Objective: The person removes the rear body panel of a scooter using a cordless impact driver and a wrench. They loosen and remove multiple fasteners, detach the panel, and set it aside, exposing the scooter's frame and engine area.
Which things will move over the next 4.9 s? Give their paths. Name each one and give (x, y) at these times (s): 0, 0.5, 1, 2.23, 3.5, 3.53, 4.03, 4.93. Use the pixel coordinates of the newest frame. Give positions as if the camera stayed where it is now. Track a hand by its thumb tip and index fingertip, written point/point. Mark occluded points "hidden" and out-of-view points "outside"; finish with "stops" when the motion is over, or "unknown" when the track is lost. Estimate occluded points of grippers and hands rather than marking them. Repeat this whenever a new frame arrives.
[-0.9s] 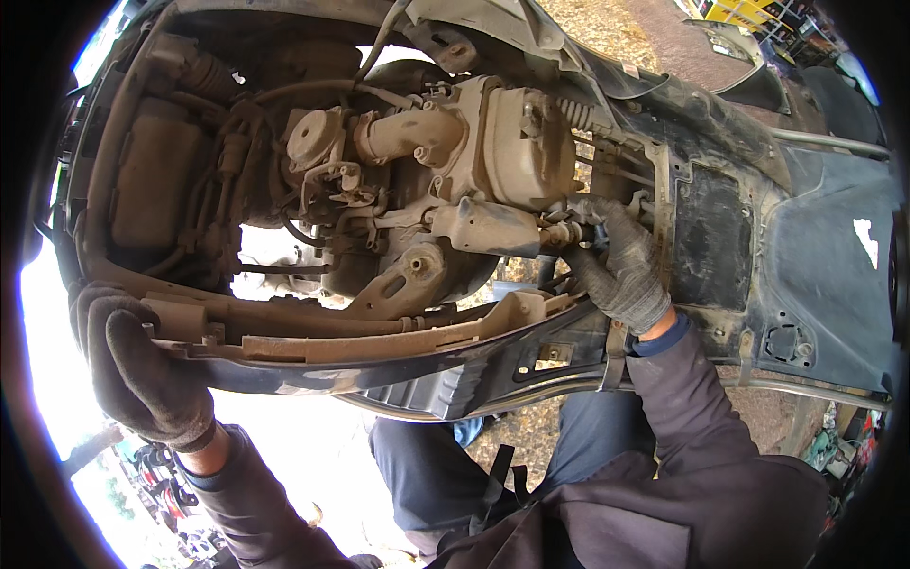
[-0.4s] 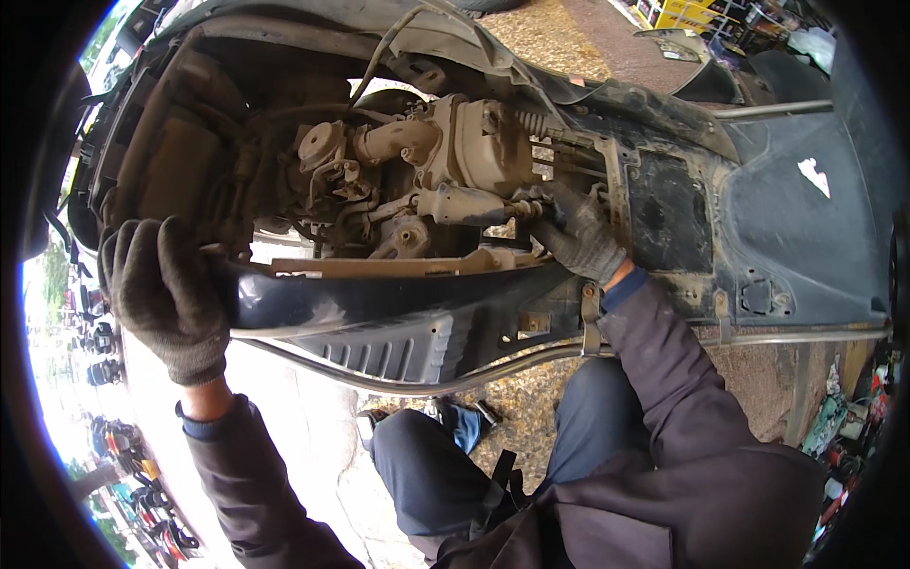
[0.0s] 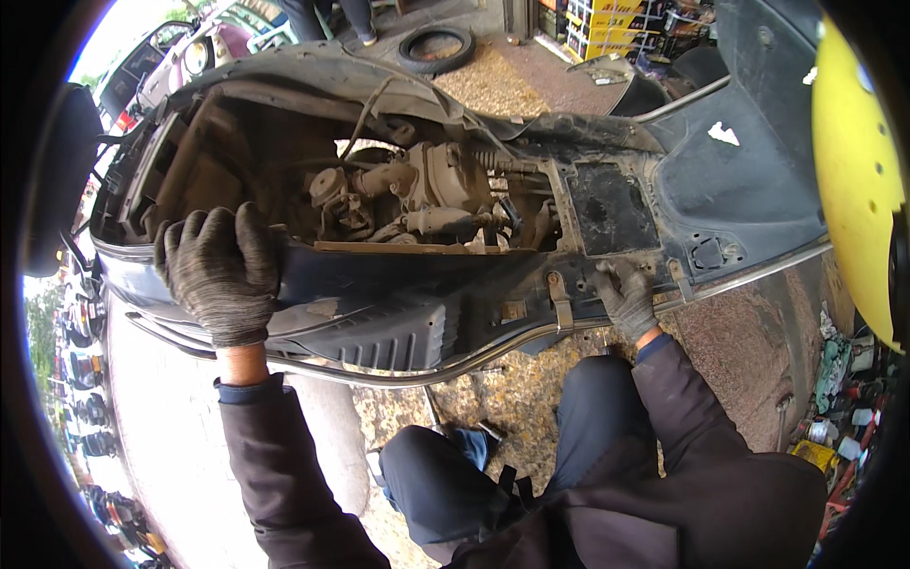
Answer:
left hand: (248, 209)/(237, 227) (267, 210)/(252, 234) (506, 522)/(482, 517) unknown
right hand: (598, 271)/(601, 266) (609, 300)/(609, 302) (773, 513)/(775, 498) unknown

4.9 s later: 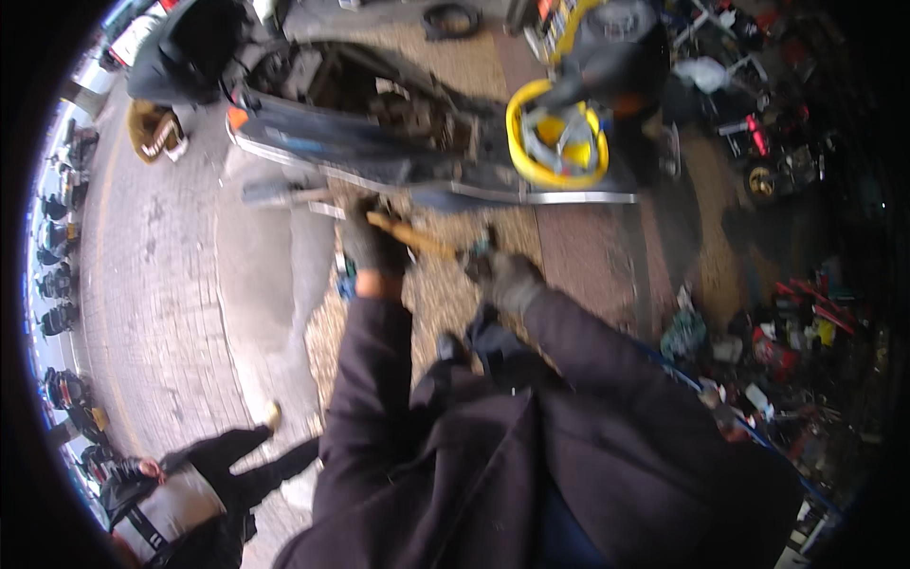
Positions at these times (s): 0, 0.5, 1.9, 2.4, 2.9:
blue air hose: (682, 377) hidden (840, 291) (835, 148) (677, 57)
yellow air blow gun with metal nozzle: (412, 238) (445, 186) (764, 131) (742, 32) (653, 41)
left hand: (357, 196)/(374, 196) (415, 135)/(430, 143) (480, 248)/(479, 259) (574, 259)/(572, 272) (642, 273)/(641, 281)
right hand: (466, 274)/(469, 269) (452, 232)/(465, 226) (771, 154)/(775, 152) (748, 45)/(750, 43) (661, 42)/(667, 52)

